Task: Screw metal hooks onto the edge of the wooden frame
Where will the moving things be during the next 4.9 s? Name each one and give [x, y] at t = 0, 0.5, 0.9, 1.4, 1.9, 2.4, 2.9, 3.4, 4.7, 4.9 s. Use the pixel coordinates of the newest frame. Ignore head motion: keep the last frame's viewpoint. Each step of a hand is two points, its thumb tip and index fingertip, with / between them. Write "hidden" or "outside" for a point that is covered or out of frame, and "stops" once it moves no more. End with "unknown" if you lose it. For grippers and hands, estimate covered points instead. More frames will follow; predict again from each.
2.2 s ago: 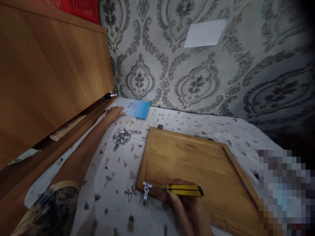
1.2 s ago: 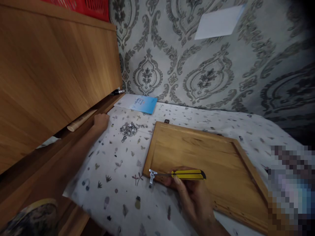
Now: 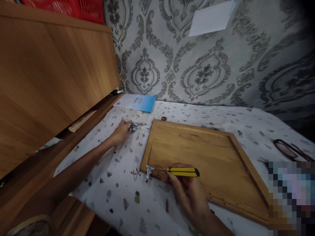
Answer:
pile of metal hooks and screws: [132, 127] [131, 128] [137, 128] [136, 124] [135, 126] [137, 125] [139, 125] [137, 125] [142, 120] [143, 120]
left hand: [126, 131]/[132, 125] [115, 128]/[118, 124] [139, 133]/[139, 120] [133, 124]/[137, 121] [136, 122]/[137, 116] [132, 130]/[133, 126] [136, 133]/[135, 123] [134, 129]/[133, 123] [140, 117]/[140, 114] [131, 126]/[130, 125]

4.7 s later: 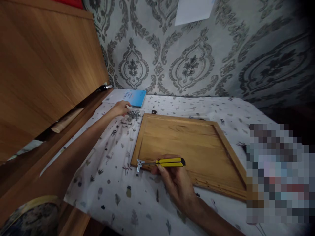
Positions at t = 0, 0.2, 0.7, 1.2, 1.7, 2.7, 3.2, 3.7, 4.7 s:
blue book: [127, 97] [127, 97] [127, 97] [127, 97] [127, 97] [127, 97] [127, 97] [128, 96] [96, 102]
left hand: [130, 111]/[130, 109] [122, 122]/[120, 121] [121, 116]/[119, 116] [119, 120]/[117, 120] [109, 128]/[109, 121] [136, 99]/[134, 101] [132, 89]/[129, 89] [127, 105]/[127, 101] [89, 82]/[89, 84]

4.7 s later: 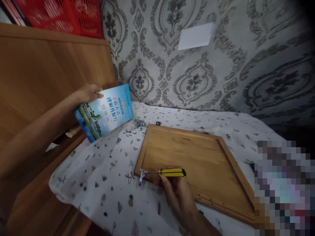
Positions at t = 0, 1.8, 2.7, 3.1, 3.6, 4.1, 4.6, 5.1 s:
blue book: [106, 112] hidden [104, 136] stops

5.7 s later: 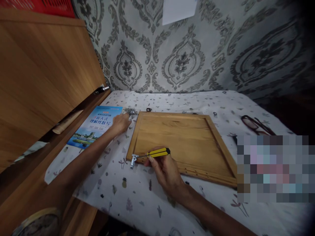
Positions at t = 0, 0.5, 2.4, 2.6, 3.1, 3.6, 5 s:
left hand: [130, 121]/[127, 120] [130, 121]/[128, 118] [129, 119]/[126, 120] [127, 119]/[125, 121] [120, 116]/[123, 115] [123, 116]/[125, 118] [127, 120]/[128, 121]

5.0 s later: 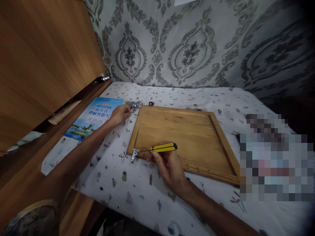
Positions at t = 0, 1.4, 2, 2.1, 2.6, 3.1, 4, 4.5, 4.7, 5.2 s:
left hand: [129, 113]/[130, 114] [138, 148]/[136, 149] [137, 150]/[135, 152] [137, 150]/[135, 151] [136, 151]/[136, 150] [134, 147]/[133, 149] [136, 148]/[135, 151] stops

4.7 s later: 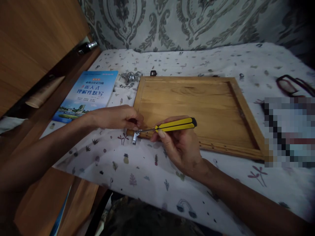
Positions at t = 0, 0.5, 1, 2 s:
left hand: [137, 128]/[134, 132] [138, 128]/[136, 132] [138, 129]/[139, 132] [129, 114]/[134, 113]

